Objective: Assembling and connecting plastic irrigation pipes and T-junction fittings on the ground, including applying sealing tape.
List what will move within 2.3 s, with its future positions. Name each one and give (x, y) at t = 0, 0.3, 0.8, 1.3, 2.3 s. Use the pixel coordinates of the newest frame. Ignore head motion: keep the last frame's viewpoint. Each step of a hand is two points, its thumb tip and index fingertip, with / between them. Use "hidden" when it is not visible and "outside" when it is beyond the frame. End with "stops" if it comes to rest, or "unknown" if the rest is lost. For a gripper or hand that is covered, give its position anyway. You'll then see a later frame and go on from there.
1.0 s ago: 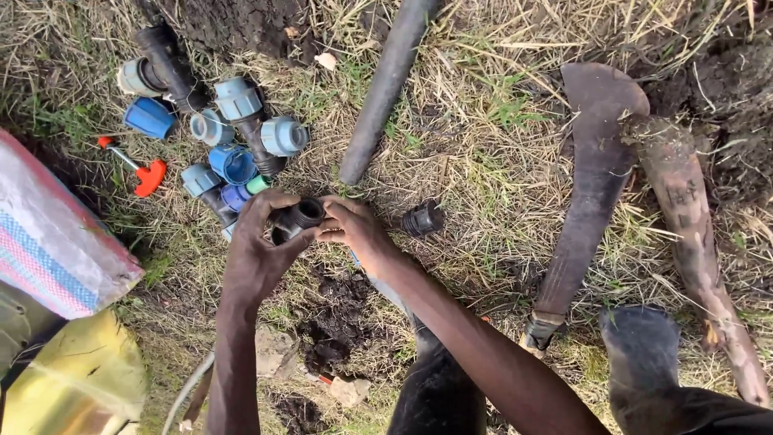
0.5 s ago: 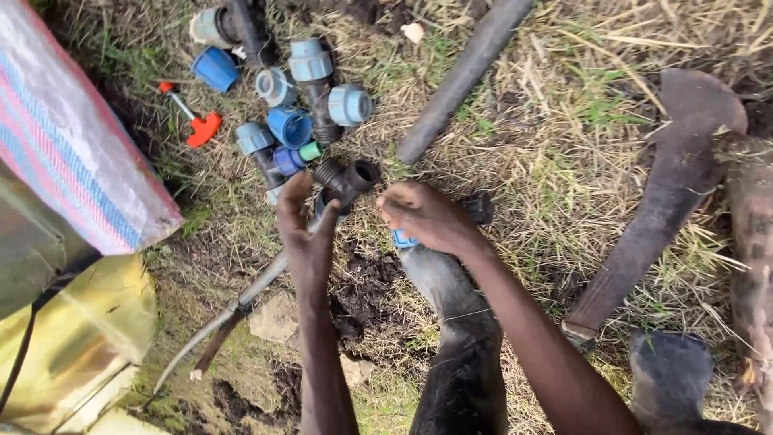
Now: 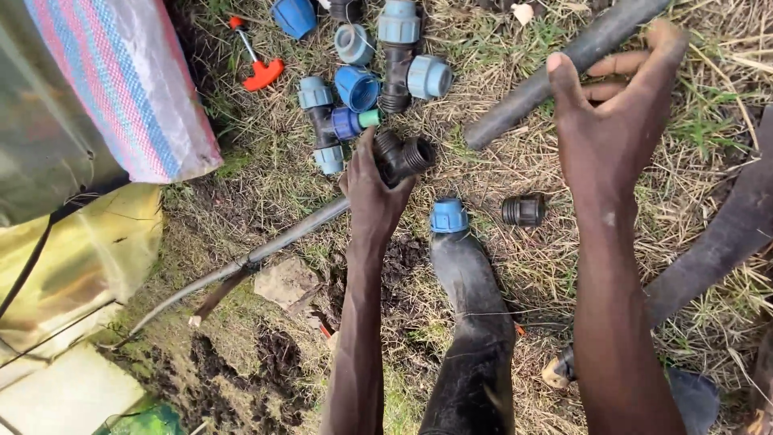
thick dark grey plastic pipe: (558, 75) (582, 63) (547, 83) (558, 68) (620, 57)
left hand: (418, 179)/(370, 127) (414, 179)/(377, 138) (411, 182)/(378, 151) (408, 185)/(387, 146) (423, 180)/(399, 146)
right hand: (556, 54)/(642, 31) (561, 54)/(626, 33) (513, 50)/(534, 48) (508, 44)/(513, 56) (537, 53)/(515, 77)

